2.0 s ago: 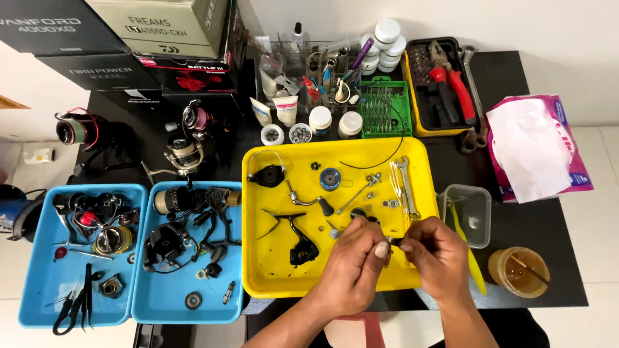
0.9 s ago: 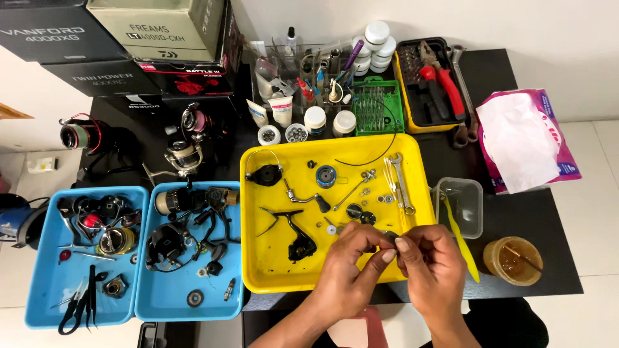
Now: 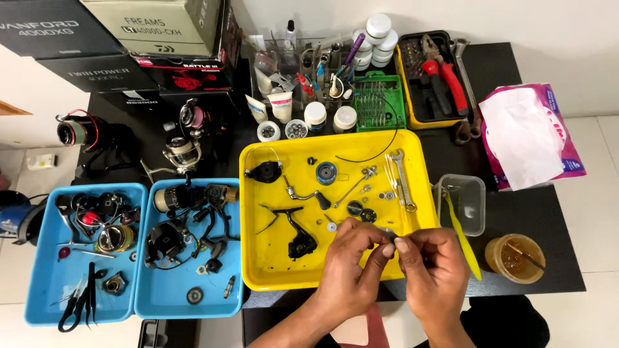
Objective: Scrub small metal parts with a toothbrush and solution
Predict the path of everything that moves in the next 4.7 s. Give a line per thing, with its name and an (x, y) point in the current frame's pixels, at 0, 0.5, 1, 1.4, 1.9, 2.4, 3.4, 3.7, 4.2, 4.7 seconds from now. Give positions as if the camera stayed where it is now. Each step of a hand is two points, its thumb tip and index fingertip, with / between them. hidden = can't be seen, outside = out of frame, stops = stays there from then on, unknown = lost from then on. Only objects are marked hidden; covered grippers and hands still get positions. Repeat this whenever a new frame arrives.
dark sandpaper strip: (393, 235) (391, 233) (387, 240) (395, 240) (391, 235) (396, 246) (414, 253) (424, 253) (421, 261) (407, 245)
small metal reel part: (391, 242) (391, 240) (387, 241) (389, 242) (391, 243) (392, 244) (401, 251) (399, 251) (404, 251) (413, 258)
left hand: (390, 245)/(387, 248) (387, 244)/(385, 247) (386, 239)/(387, 242) (389, 244)/(387, 251) (388, 243)/(385, 252) (388, 245)/(390, 246) (393, 248)/(388, 255) (395, 252)/(393, 256) (396, 249)/(395, 253) (411, 264)/(405, 267)
right hand: (400, 242)/(412, 247) (399, 238)/(409, 243) (395, 246)/(408, 246) (395, 244)/(408, 242) (394, 237)/(407, 242) (407, 253)/(421, 258) (406, 259)/(404, 241) (405, 252)/(406, 247) (432, 261)/(414, 247) (413, 258)/(420, 256)

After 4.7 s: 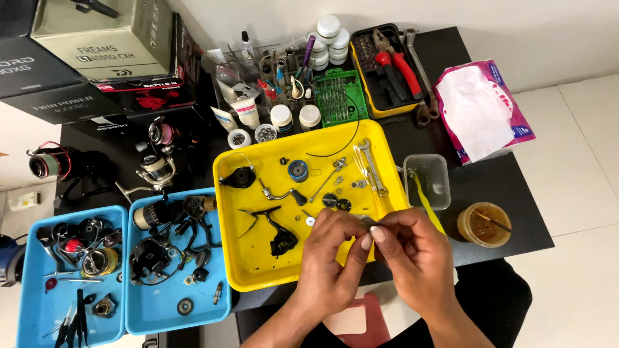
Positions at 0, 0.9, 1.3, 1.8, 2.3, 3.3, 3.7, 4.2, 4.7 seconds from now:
dark sandpaper strip: (369, 223) (370, 232) (369, 244) (372, 225) (354, 219) (363, 220) (365, 222) (369, 216) (384, 218)
small metal reel part: (369, 232) (363, 236) (356, 242) (350, 231) (353, 228) (360, 223) (362, 223) stops
left hand: (367, 237)/(365, 241) (356, 238)/(360, 249) (349, 236)/(352, 250) (345, 227)/(346, 243) (352, 231)/(349, 241) (355, 227)/(351, 234) (354, 229)/(353, 235) (359, 234)/(359, 238) (359, 227)/(358, 230)
right hand: (375, 235)/(383, 232) (373, 235)/(386, 237) (376, 250)/(389, 242) (382, 228)/(389, 228) (360, 231)/(372, 239) (373, 233)/(370, 218) (370, 234)/(370, 223) (372, 230)/(385, 235) (389, 232)/(393, 234)

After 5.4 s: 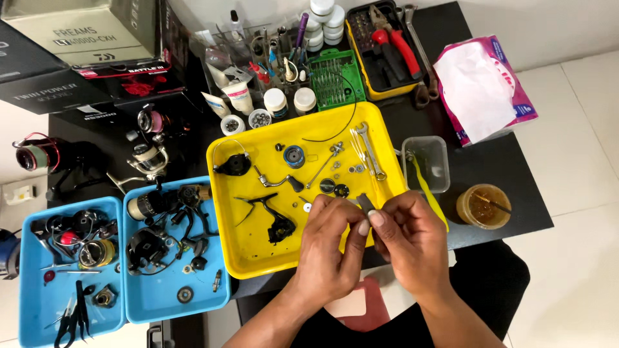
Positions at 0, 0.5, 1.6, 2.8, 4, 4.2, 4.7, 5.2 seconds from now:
dark sandpaper strip: (366, 204) (383, 208) (390, 199) (400, 200) (363, 203) (368, 200) (384, 198) (374, 201)
left hand: (364, 223)/(362, 229) (357, 214)/(355, 216) (361, 217)/(359, 221) (359, 210)/(359, 214) (358, 209)/(358, 217) (363, 208)/(362, 214) (365, 207)/(365, 215) (357, 209)/(358, 211)
right hand: (373, 217)/(386, 223) (399, 217)/(397, 207) (392, 211)/(400, 212) (409, 200)/(400, 199) (377, 227)/(371, 202) (381, 222)/(374, 198) (398, 219)/(391, 193) (390, 221)/(382, 198)

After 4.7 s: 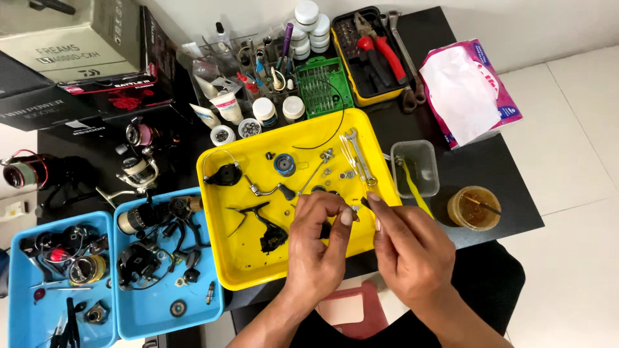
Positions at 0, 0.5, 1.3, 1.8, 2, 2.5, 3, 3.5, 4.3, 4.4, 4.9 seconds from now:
dark sandpaper strip: (367, 203) (358, 206) (364, 200) (368, 204) (366, 208) (349, 211) (349, 222) (353, 210) (363, 210) stops
small metal reel part: (354, 213) (349, 214) (355, 210) (350, 218) (351, 219) (349, 221) hidden hidden (365, 221) stops
left hand: (348, 213)/(348, 221) (340, 215)/(341, 217) (348, 212)/(348, 214) (343, 215)/(349, 228) (344, 216)/(351, 229) (347, 220)/(345, 236) (346, 219)/(350, 234) (347, 221)/(347, 233) (357, 217)/(361, 228) (360, 218)/(362, 232) (362, 219)/(364, 237)
right hand: (381, 223)/(373, 197) (374, 226)/(365, 203) (379, 225)/(371, 193) (388, 225)/(384, 204) (390, 230)/(385, 207) (371, 240)/(359, 216) (375, 251)/(361, 225) (371, 241)/(362, 216) (383, 244)/(371, 214) (382, 236)/(369, 210) (383, 237)/(370, 209)

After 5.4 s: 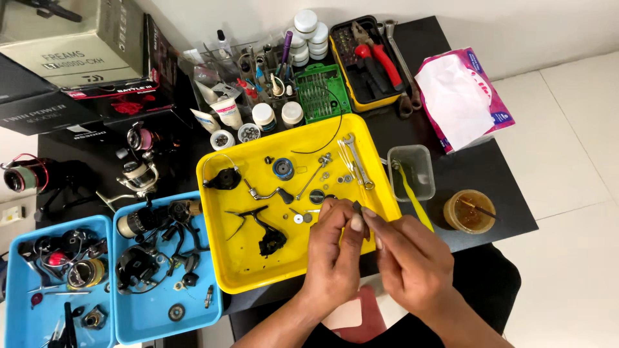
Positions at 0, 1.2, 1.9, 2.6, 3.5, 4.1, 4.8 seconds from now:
dark sandpaper strip: (358, 208) (477, 216) (380, 176) (358, 183) (362, 198) (360, 191) (365, 195)
small metal reel part: hidden hidden (377, 184) (354, 193) (362, 203) (360, 204) (365, 209)
left hand: (357, 218)/(357, 236) (406, 184)/(400, 174) (377, 185)/(371, 198) (349, 193)/(347, 200) (359, 202)/(358, 204) (357, 201)/(357, 203) (360, 208)/(361, 208)
right hand: (382, 235)/(370, 214) (489, 238)/(484, 220) (395, 199)/(389, 179) (380, 206)/(367, 183) (381, 228)/(374, 200) (368, 221)/(366, 197) (376, 226)/(371, 200)

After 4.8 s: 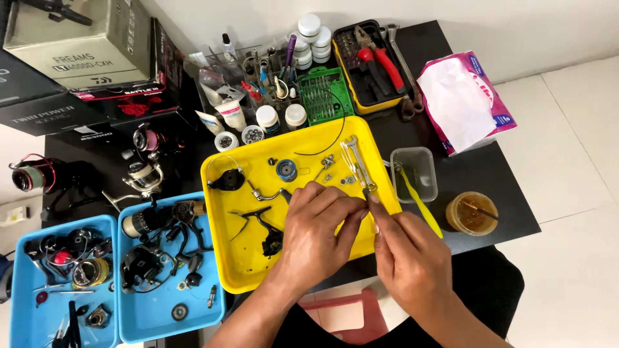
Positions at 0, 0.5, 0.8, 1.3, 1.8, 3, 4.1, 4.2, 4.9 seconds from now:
dark sandpaper strip: (368, 194) (366, 195) (368, 203) (374, 212) (365, 208) stops
small metal reel part: (368, 208) (369, 213) (367, 210) (372, 219) (370, 226) (370, 225) hidden hidden (355, 215)
left hand: (362, 207)/(364, 207) (364, 213)/(366, 213) (360, 212)/(363, 212) (366, 223)/(367, 219) (361, 224)/(365, 227) (364, 226)/(362, 234) (357, 226)/(357, 230) (357, 219)/(353, 225) (348, 217)/(346, 223)
right hand: (378, 225)/(374, 199) (380, 226)/(373, 198) (383, 236)/(376, 211) (390, 238)/(389, 215) (382, 237)/(375, 212) (385, 237)/(377, 216) (380, 229)/(369, 211) (376, 237)/(369, 217) (366, 231)/(367, 226)

